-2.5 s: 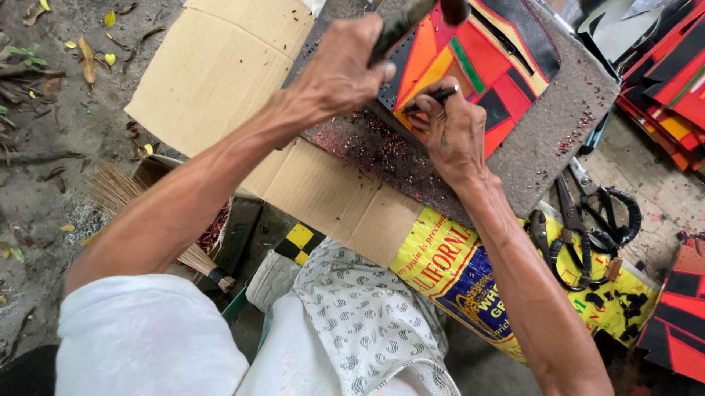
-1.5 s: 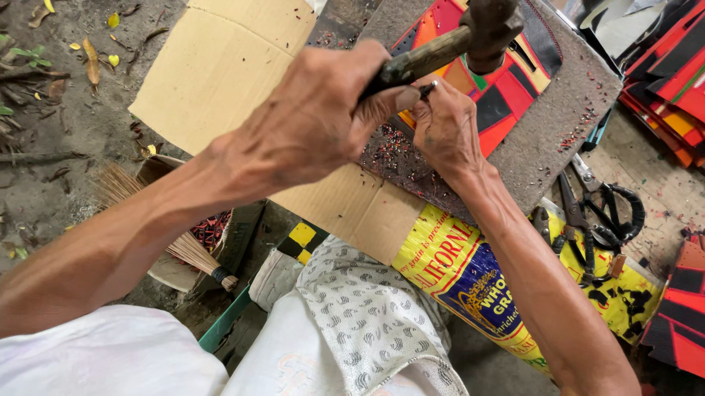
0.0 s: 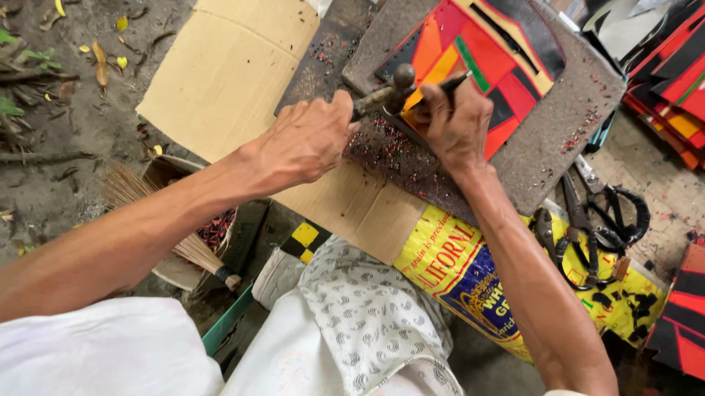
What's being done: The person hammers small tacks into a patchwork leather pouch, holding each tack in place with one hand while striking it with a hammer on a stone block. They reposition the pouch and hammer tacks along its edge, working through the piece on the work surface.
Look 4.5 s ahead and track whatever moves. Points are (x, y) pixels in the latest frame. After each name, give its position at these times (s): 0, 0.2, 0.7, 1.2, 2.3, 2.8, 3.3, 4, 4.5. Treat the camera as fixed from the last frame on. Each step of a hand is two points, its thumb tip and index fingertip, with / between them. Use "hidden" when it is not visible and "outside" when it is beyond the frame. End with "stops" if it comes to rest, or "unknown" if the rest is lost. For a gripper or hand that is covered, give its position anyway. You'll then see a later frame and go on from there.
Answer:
ball-peen hammer: (379, 99) (384, 96) (377, 90) (434, 22) (410, 63) (384, 98) (387, 99) (461, 60) (451, 64)
slim metal hole punch: (443, 90) (440, 100) (440, 99) (429, 97) (425, 96) (449, 98) (444, 104) (432, 104) (430, 102)
left hand: (357, 124)/(333, 118) (363, 123)/(343, 117) (362, 119)/(333, 116) (389, 78)/(362, 73) (376, 107)/(346, 97) (360, 130)/(341, 118) (359, 131)/(338, 122) (414, 105)/(378, 89) (404, 107)/(385, 88)
right hand: (423, 84)/(431, 96) (433, 90)/(432, 99) (429, 96)/(429, 101) (415, 99)/(423, 103) (407, 100)/(419, 98) (438, 92)/(438, 99) (435, 102)/(437, 105) (420, 108)/(430, 110) (418, 104)/(427, 109)

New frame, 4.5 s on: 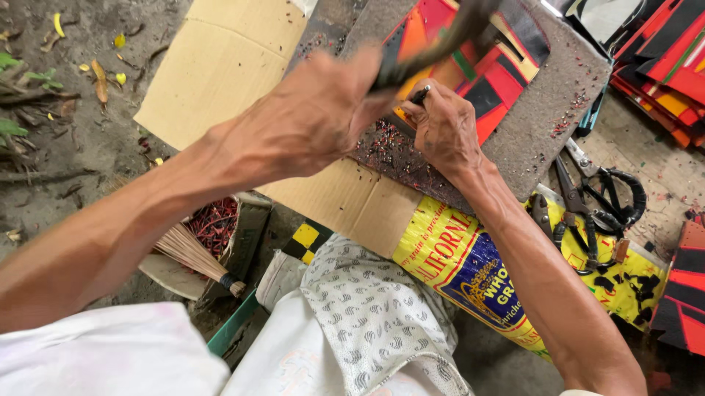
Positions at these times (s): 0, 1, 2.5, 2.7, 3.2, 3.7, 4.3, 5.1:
ball-peen hammer: (432, 53) (365, 38) (401, 48) (407, 53) (420, 58) (398, 13) (392, 17) (412, 9)
slim metal hole punch: (419, 96) (446, 87) (443, 60) (457, 77) (446, 87) (423, 87) (418, 83) (408, 83)
colorful patchwork leather pouch: (465, 64) (465, 64) (440, 64) (441, 65) (441, 56) (441, 40) stops
left hand: (390, 98)/(370, 80) (357, 73)/(336, 71) (376, 115)/(376, 85) (377, 110)/(376, 84) (380, 102)/(375, 79) (390, 54)/(358, 46) (376, 70)/(328, 68) (374, 52)/(350, 43)
right hand: (407, 99)/(416, 103) (424, 83)/(432, 96) (442, 44)/(425, 59) (455, 67)/(445, 71) (433, 84)/(430, 86) (413, 86)/(413, 91) (399, 85)/(408, 91) (399, 89)/(409, 92)

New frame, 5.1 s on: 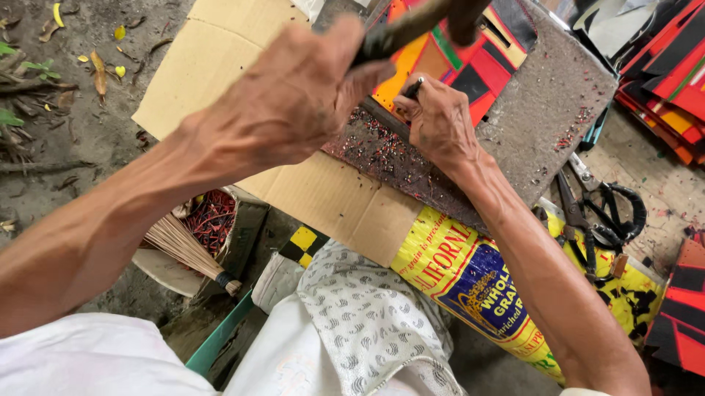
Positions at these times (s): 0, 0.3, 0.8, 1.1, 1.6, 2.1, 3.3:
ball-peen hammer: (419, 22) (426, 29) (363, 88) (364, 88) (365, 88) (418, 57) (375, 103)
slim metal hole punch: (412, 90) (410, 90) (426, 89) (434, 96) (424, 100) (419, 98) (444, 106)
left hand: (379, 64)/(354, 54) (385, 62)/(370, 57) (347, 117)/(319, 117) (348, 118)/(318, 117) (351, 114)/(321, 114) (385, 89)/(354, 77) (352, 132)/(328, 124)
right hand: (402, 96)/(413, 100) (399, 96)/(408, 95) (416, 86)/(421, 98) (424, 96)/(426, 101) (409, 99)/(418, 106) (405, 99)/(422, 104) (433, 102)/(436, 106)

